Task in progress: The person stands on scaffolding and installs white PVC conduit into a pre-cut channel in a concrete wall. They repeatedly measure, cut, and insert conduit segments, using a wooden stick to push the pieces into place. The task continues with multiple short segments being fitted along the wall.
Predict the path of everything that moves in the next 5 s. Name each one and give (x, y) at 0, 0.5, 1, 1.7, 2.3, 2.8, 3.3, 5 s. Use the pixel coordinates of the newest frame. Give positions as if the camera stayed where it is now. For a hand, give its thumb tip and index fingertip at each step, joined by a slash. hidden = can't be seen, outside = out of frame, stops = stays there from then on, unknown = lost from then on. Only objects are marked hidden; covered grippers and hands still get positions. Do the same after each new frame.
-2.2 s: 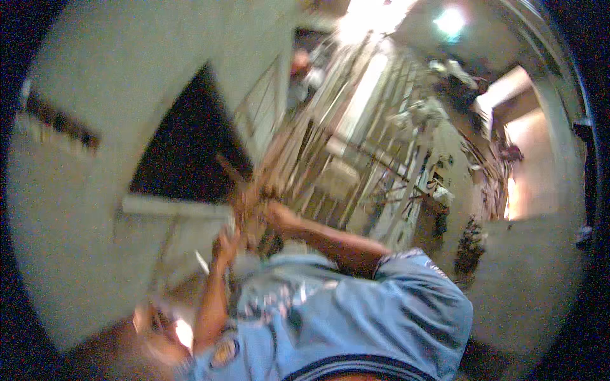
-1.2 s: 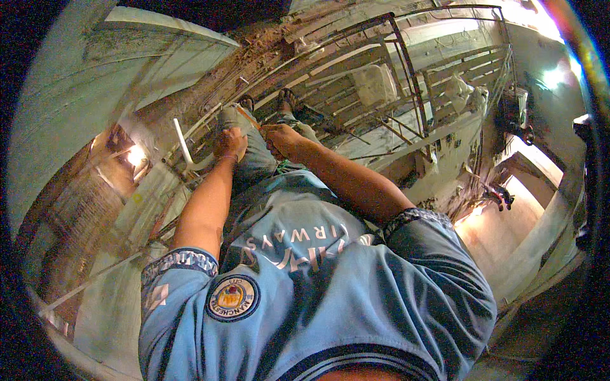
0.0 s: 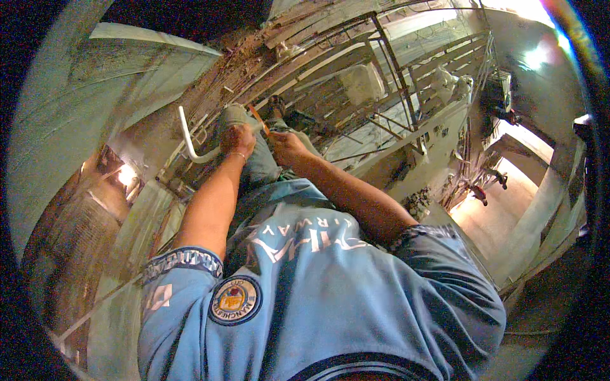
short L-shaped white PVC conduit bend: (196, 159) (201, 156) (202, 156) (229, 82) (122, 204) (107, 286) (58, 241) (122, 5)
orange hacksaw blade: (262, 123) (264, 125) (267, 125) (419, 37) outside (39, 171) hidden hidden
left hand: (250, 132)/(245, 133) (250, 129)/(246, 130) (254, 125)/(250, 125) (245, 77)/(236, 89) (41, 89)/(75, 49) (43, 228)/(62, 199) unknown
right hand: (270, 134)/(266, 146) (272, 134)/(269, 138) (275, 134)/(273, 141) (391, 101)/(380, 105) (277, 49)/(255, 16) (84, 111)/(108, 62) outside (95, 6)/(117, 6)

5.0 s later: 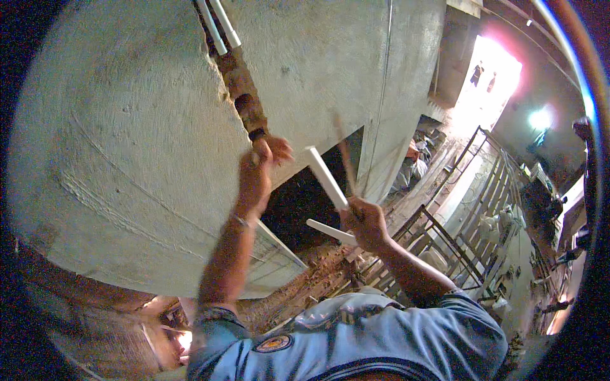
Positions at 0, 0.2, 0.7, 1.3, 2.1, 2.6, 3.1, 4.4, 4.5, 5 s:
short L-shaped white PVC conduit bend: (347, 215) (366, 199) (307, 152) (280, 110) (246, 88) (231, 88) (232, 81) (303, 113) (300, 112) (263, 104)
orange hacksaw blade: (347, 164) (385, 147) (315, 122) (303, 104) (241, 107) (210, 111) (207, 86) (361, 124) (357, 130) (275, 147)
left hand: (274, 145)/(285, 146) (217, 57)/(217, 42) (219, 51)/(210, 26) (211, 49)/(210, 31) (212, 43)/(221, 29) (215, 40)/(217, 31) (212, 44)/(212, 38) (211, 47)/(218, 35) stops
right hand: (340, 211)/(340, 214) (361, 187)/(358, 190) (305, 148)/(302, 144) (281, 110)/(275, 114) (246, 99)/(248, 100) (238, 102)/(239, 93) (236, 97)/(242, 93) (305, 105)/(299, 111) (299, 106)/(295, 112) (257, 108)/(262, 113)

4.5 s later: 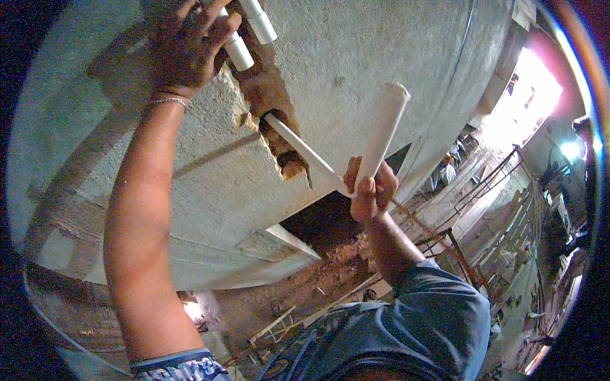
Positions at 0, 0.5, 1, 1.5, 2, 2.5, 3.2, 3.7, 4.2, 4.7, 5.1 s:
short L-shaped white PVC conduit bend: (363, 181) (303, 142) (269, 94) (255, 88) (245, 84) (243, 83) (373, 185) (403, 216) (390, 226) (328, 181) (283, 130)
orange hacksaw blade: (438, 240) (314, 213) (234, 112) (215, 95) (208, 95) (206, 97) (462, 176) (482, 213) (467, 227) (372, 252) (282, 181)
left hand: (226, 41)/(236, 22) (229, 42)/(233, 18) (228, 35)/(232, 13) (224, 38)/(225, 18) (217, 40)/(227, 21) (214, 39)/(225, 19) (212, 35)/(218, 9) (221, 45)/(250, 16) (214, 45)/(241, 12) (187, 45)/(205, 14) (191, 43)/(204, 14)
right hand: (366, 181)/(352, 170) (294, 150)/(301, 153) (265, 114)/(272, 107) (262, 117)/(268, 106) (254, 114)/(261, 106) (252, 116)/(262, 108) (377, 157)/(367, 162) (412, 201)/(393, 201) (393, 209)/(383, 208) (337, 197)/(324, 198) (290, 150)/(286, 157)

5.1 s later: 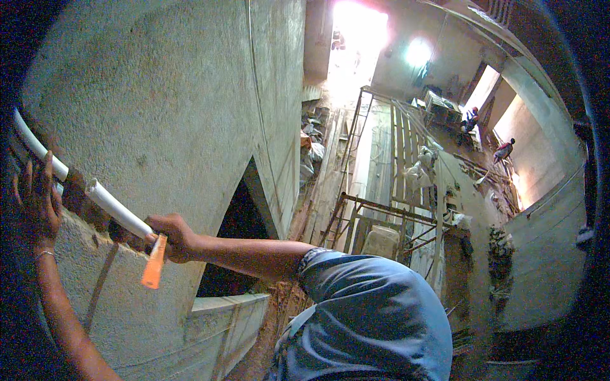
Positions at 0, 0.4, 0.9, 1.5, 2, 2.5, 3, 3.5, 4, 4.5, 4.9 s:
short L-shaped white PVC conduit bend: (133, 223) (106, 214) (96, 206) (99, 190) (102, 185) (105, 182) (106, 180) (105, 184) (86, 204) (95, 200) (105, 214)
orange hacksaw blade: (155, 261) (104, 251) (92, 246) (85, 225) (81, 206) (87, 188) (85, 214) (91, 227) (73, 262) (86, 252) (45, 224)
long white PVC conduit with coupler: (36, 147) (36, 147) (36, 147) (41, 128) (52, 143) (58, 147) (59, 151) (51, 147) (29, 162) (24, 145) hidden
left hand: (49, 186)/(47, 157) (48, 183)/(45, 155) (52, 175)/(50, 145) (49, 173)/(56, 138) (54, 174)/(61, 135) (54, 169)/(62, 131) (56, 166)/(60, 131) (73, 166)/(54, 127) (55, 193)/(43, 162) (52, 191)/(51, 162) (53, 192)/(58, 164)
right hand: (145, 236)/(148, 241) (125, 237)/(126, 228) (112, 227)/(118, 215) (120, 220)/(117, 209) (120, 214)/(119, 202) (118, 208)/(119, 199) (119, 208)/(116, 193) (117, 209)/(117, 193) (104, 233)/(94, 202) (113, 234)/(100, 206) (85, 210)/(76, 168)

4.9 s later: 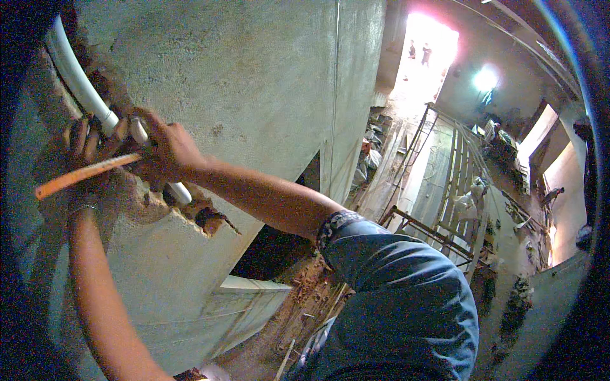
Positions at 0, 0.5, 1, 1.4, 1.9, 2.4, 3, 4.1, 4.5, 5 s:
short L-shaped white PVC conduit bend: (167, 176) (172, 173) (171, 174) (155, 174) (159, 156) (154, 153) (146, 151) (140, 148) (148, 155) (143, 161)
orange hacksaw blade: (92, 170) (116, 186) (116, 194) (142, 232) (110, 181) (107, 184) (110, 192) (98, 179) (120, 206) (132, 215)
long white PVC conduit with coupler: (78, 81) (103, 100) (101, 100) (103, 101) (103, 106) (105, 104) (94, 97) (87, 92) (81, 85) (66, 54)
left hand: (111, 140)/(125, 114) (117, 137)/(119, 101) (117, 135)/(117, 99) (125, 137)/(119, 97) (115, 135)/(116, 98) (110, 132)/(116, 98) (121, 139)/(116, 96) (127, 143)/(115, 97) (114, 134)/(115, 99) (115, 105)/(108, 105)
right hand: (145, 167)/(144, 123) (152, 161)/(144, 119) (153, 168)/(141, 120) (162, 189)/(149, 163) (153, 167)/(158, 146) (154, 174)/(158, 147) (154, 177)/(157, 149) (141, 168)/(151, 152) (151, 175)/(159, 161) (156, 183)/(169, 176)

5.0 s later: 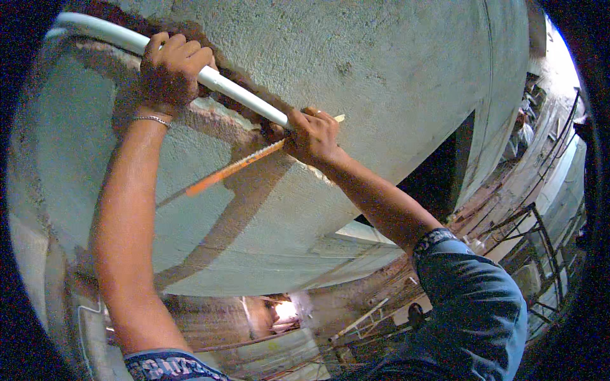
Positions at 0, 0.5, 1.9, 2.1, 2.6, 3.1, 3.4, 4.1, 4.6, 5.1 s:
short L-shaped white PVC conduit bend: (262, 108) (258, 106) (273, 112) (275, 111) (276, 106) (265, 99) (265, 97) (276, 104) (275, 116) (268, 118)
orange hacksaw blade: (246, 161) (240, 153) (340, 117) (338, 121) (266, 139) (246, 131) (251, 120) (360, 119) (334, 126) (324, 136)
long white PVC conduit with coupler: (129, 39) (130, 39) (141, 41) (139, 38) (115, 21) (125, 26) (139, 28) (149, 33) (152, 41) (151, 41)
left hand: (211, 60)/(202, 62) (212, 60)/(203, 64) (213, 59)/(206, 62) (210, 57)/(207, 61) (233, 62)/(225, 71) (227, 60)/(220, 65) (223, 52)/(220, 55) (218, 62)/(224, 56) (221, 63)/(215, 68) (215, 64)/(209, 66)
right hand: (277, 130)/(293, 123) (271, 129)/(286, 119) (303, 118)/(286, 117) (312, 123)/(293, 132) (299, 137)/(302, 118) (280, 117)/(290, 111) (287, 117)/(288, 109) (343, 138)/(333, 152) (313, 124)/(299, 137) (309, 123)/(298, 130)

